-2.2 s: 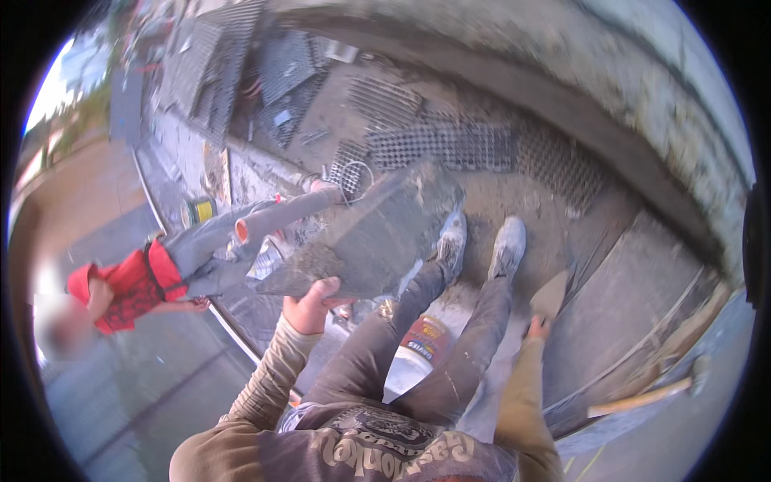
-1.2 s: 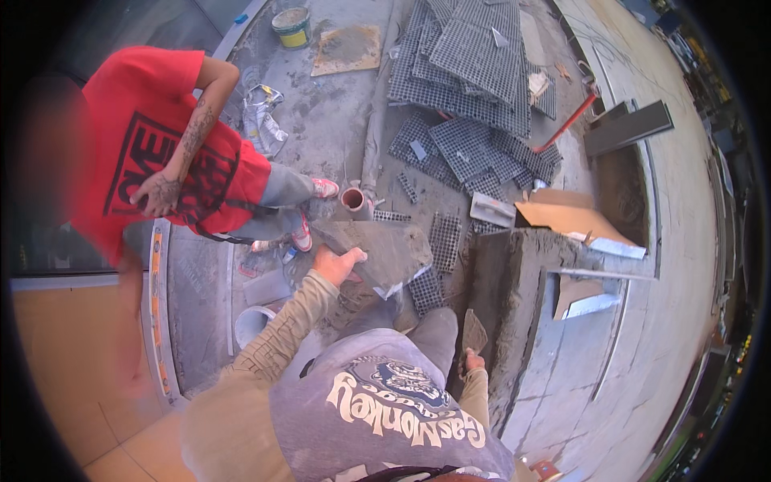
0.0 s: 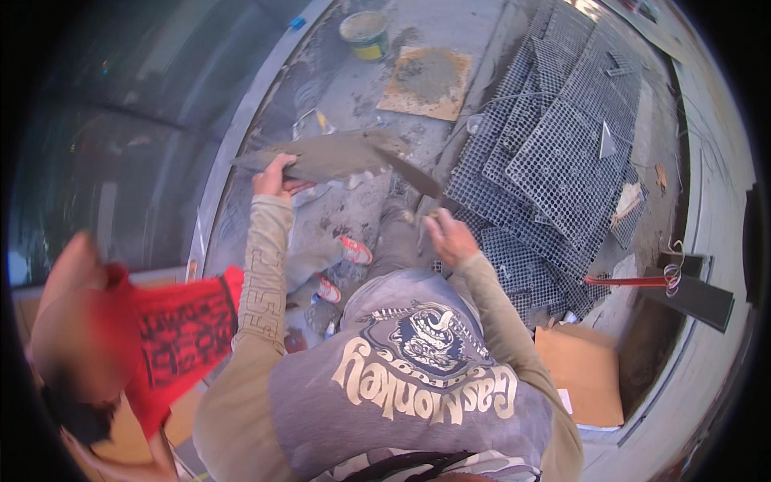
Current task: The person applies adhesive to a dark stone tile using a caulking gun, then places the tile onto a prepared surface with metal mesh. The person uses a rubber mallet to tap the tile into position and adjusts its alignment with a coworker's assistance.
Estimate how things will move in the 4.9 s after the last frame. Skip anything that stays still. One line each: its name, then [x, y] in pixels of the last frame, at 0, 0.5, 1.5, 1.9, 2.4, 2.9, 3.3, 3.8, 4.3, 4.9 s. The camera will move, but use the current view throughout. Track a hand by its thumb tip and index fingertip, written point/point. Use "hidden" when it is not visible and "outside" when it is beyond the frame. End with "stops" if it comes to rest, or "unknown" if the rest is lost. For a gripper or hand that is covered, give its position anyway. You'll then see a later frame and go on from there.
dark stone tile with mitred end: [325, 154] [330, 57] [344, 18] [345, 11] [341, 11] [353, 9] [354, 9] [431, 34] [555, 285] outside
pointed trowel: [416, 180] [399, 94] [385, 31] [393, 51] [373, 32] [406, 20] [428, 47] [499, 185] [427, 359] [377, 402]
left hand: [291, 158]/[295, 157] [310, 60]/[311, 60] [333, 18]/[333, 21] [328, 10]/[328, 12] [330, 10]/[328, 14] [331, 5]/[329, 8] [327, 2]/[325, 1] [408, 5]/[405, 7] [577, 250]/[591, 238] outside
right hand: [430, 222]/[435, 221] [402, 106]/[412, 115] [383, 43]/[395, 50] [394, 64]/[404, 72] [373, 46]/[383, 55] [393, 35]/[402, 42] [417, 63]/[427, 71] [456, 177]/[462, 195] [430, 337]/[415, 339] [379, 396]/[375, 390]

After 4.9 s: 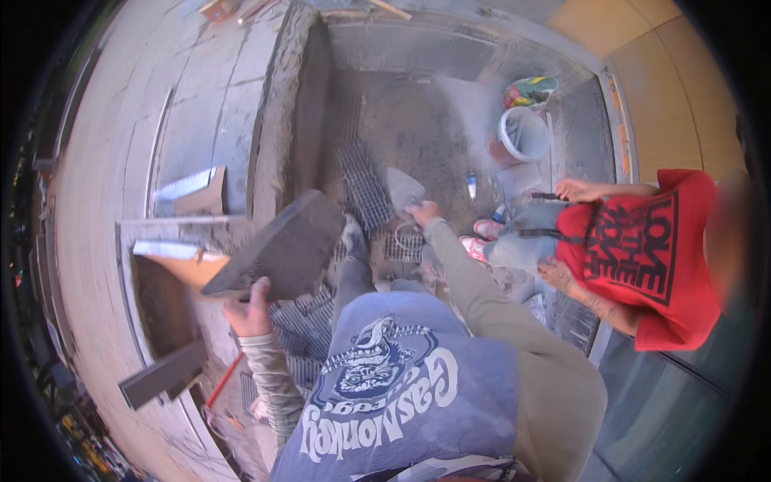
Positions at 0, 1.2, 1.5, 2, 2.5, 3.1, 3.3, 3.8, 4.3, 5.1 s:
dark stone tile with mitred end: [283, 249] [375, 13] outside [328, 32] [307, 44] [301, 48] [303, 50] [307, 66] [299, 40] [296, 20]
pointed trowel: [406, 193] [381, 66] [383, 30] hidden hidden hidden hidden hidden hidden hidden
left hand: [260, 281]/[254, 275] [367, 22]/[359, 34] outside [302, 122]/[303, 133] [273, 113]/[282, 111] [277, 95]/[270, 105] [265, 100]/[272, 106] [262, 98]/[272, 104] [262, 98]/[274, 111] [308, 20]/[285, 22]
right hand: [408, 206]/[414, 206] [394, 76]/[386, 55] [378, 35]/[377, 29] outside/[337, 5] [318, 23]/[313, 29] [310, 31]/[311, 37] [311, 33]/[314, 40] [307, 5]/[316, 8] [297, 3]/outside [295, 3]/outside

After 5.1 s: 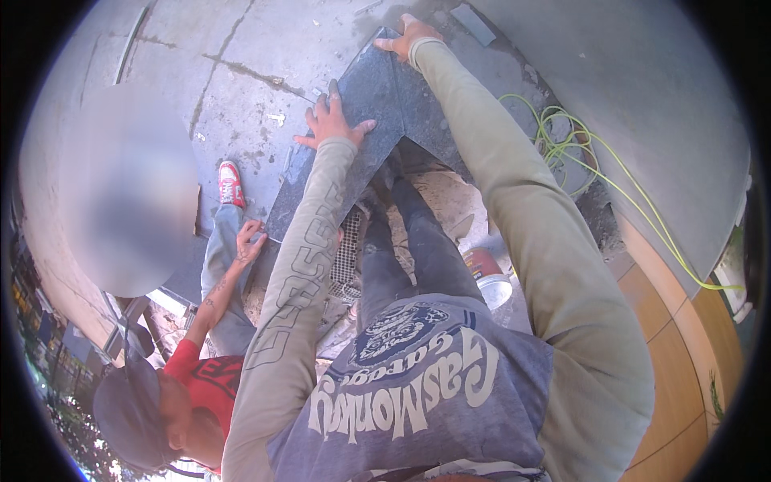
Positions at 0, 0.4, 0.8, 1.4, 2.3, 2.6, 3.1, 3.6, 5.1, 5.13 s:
dark stone tile with mitred end: [347, 139] [348, 139] [334, 167] [337, 146] [344, 156] [327, 151] [346, 174] [346, 174] hidden hidden
left hand: [372, 126]/[332, 87] [373, 125]/[333, 86] [360, 149]/[322, 136] [327, 169]/[282, 160] [352, 127]/[319, 93] [348, 112]/[309, 73] [448, 257]/[442, 249] [471, 301]/[473, 283] [481, 305]/[478, 293] [473, 311]/[471, 300]
right hand: [376, 44]/[406, 24] [379, 44]/[409, 26] [385, 39]/[413, 29] [382, 43]/[413, 32] [341, 74]/[349, 79] [380, 169]/[383, 161] [459, 311]/[479, 284] [438, 291]/[441, 285] [416, 333]/[412, 330] [418, 333]/[415, 330]

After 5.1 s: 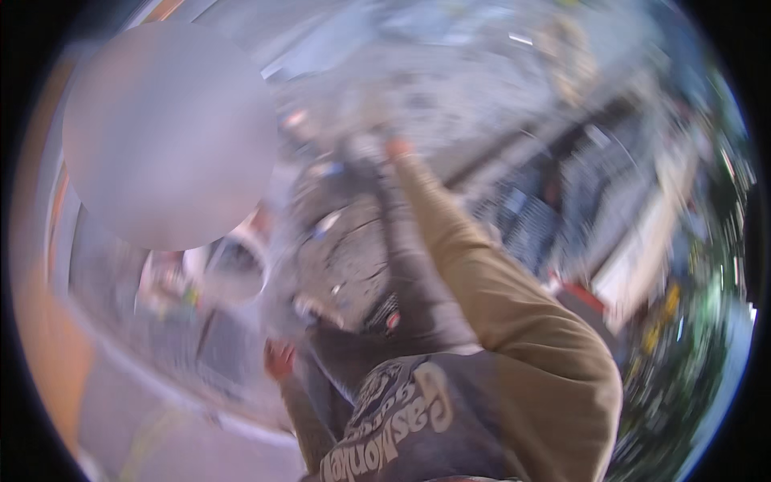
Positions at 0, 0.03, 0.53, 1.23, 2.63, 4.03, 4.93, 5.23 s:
angle grinder: [295, 120] [295, 120] [295, 120] [305, 121] [314, 274] [292, 343] [275, 355] [275, 351]
blue and white power plug: [326, 223] [326, 223] [326, 223] [326, 223] [343, 268] [309, 329] [317, 334] [305, 336]
blue and white extension cord socket: [325, 169] [325, 169] [325, 169] [325, 167] [303, 181] [306, 309] [300, 325] [302, 323]
left hand: [267, 350]/[268, 339] [279, 348]/[278, 337] [338, 281]/[336, 277] [325, 167]/[313, 166] [334, 269]/[345, 258] [304, 333]/[302, 317] [284, 349]/[281, 334] [285, 348]/[280, 333]
right hand: [385, 146]/[388, 152] [381, 135]/[384, 142] [339, 59]/[342, 62] [315, 137]/[326, 120] [345, 261]/[351, 265] [310, 323]/[306, 307] [341, 331]/[326, 324] [322, 330]/[315, 322]

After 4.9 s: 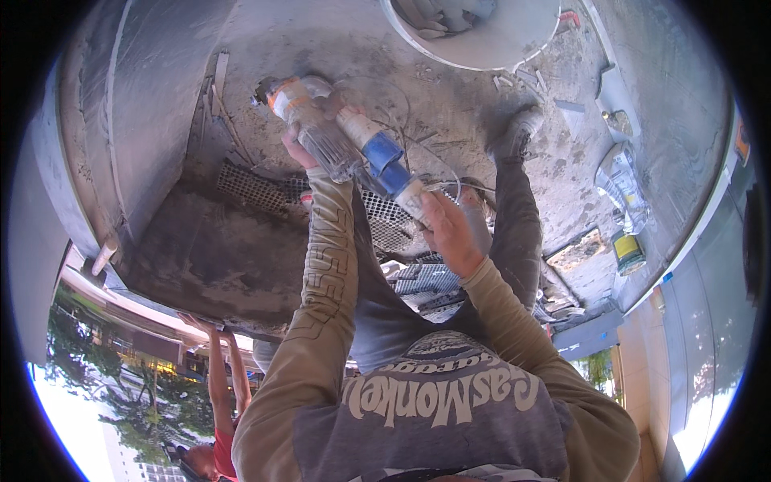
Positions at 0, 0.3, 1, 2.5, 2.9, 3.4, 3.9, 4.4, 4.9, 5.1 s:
angle grinder: [311, 127] [311, 122] [307, 121] [296, 130] [296, 129] [286, 123] [278, 147] [213, 176] [114, 190] [84, 209]
blue and white power plug: [407, 193] [425, 185] [423, 163] [513, 85] [501, 96] [496, 95] hidden hidden hidden hidden
blue and white extension cord socket: [367, 137] [368, 138] [361, 132] [484, 78] [478, 88] [475, 91] hidden hidden hidden hidden
left hand: [293, 126]/[320, 105] [291, 127]/[319, 102] [294, 119]/[317, 114] [294, 120]/[309, 121] [292, 119]/[308, 122] [283, 112]/[296, 113] [300, 141]/[301, 138] [229, 150]/[262, 146] [116, 209]/[157, 195] [81, 229]/[130, 194]
right hand: [419, 222]/[417, 194] [432, 205]/[429, 183] [409, 154]/[391, 176] [486, 91]/[495, 96] [481, 98]/[489, 105] [473, 101]/[483, 107] [431, 185]/[425, 130] [277, 210]/[244, 173] [178, 222]/[150, 181] [157, 258]/[134, 208]

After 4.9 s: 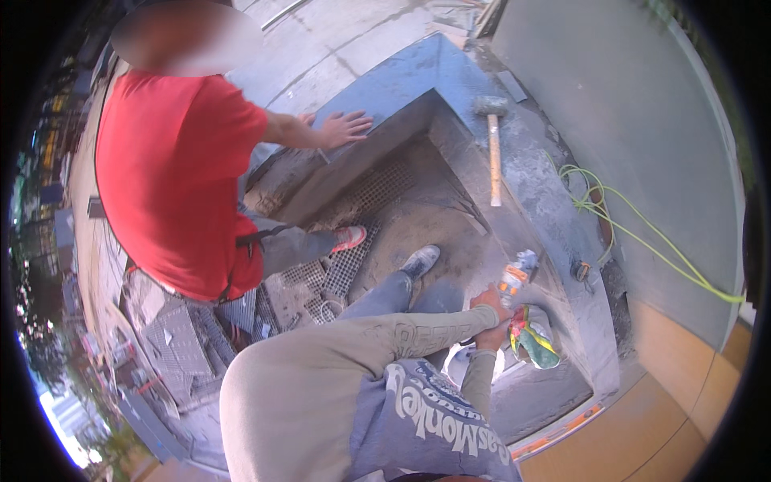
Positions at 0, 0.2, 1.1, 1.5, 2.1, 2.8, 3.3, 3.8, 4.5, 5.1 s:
dark stone tile with mitred end: [379, 96] [379, 96] [405, 97] [408, 102] [407, 107] [382, 96] [383, 107] [396, 86] [388, 90] [388, 90]
angle grinder: [512, 283] [526, 287] [548, 243] [564, 219] [568, 214] [563, 177] [538, 132] [499, 136] [480, 127] [441, 100]
left hand: [510, 312]/[490, 289] [523, 316]/[504, 290] [441, 57]/[419, 43] [439, 61]/[420, 48] [435, 65]/[424, 49] [440, 61]/[419, 45] [339, 154]/[332, 162] [406, 75]/[396, 49] [435, 111]/[433, 102] [449, 110]/[450, 115]
right hand: [482, 311]/[499, 308] [486, 311]/[501, 302] [511, 253]/[534, 254] [523, 223]/[547, 229] [522, 216]/[550, 225] [517, 190]/[532, 193] [500, 164]/[511, 164] [449, 159]/[469, 158] [439, 150]/[462, 145] [421, 128]/[451, 120]

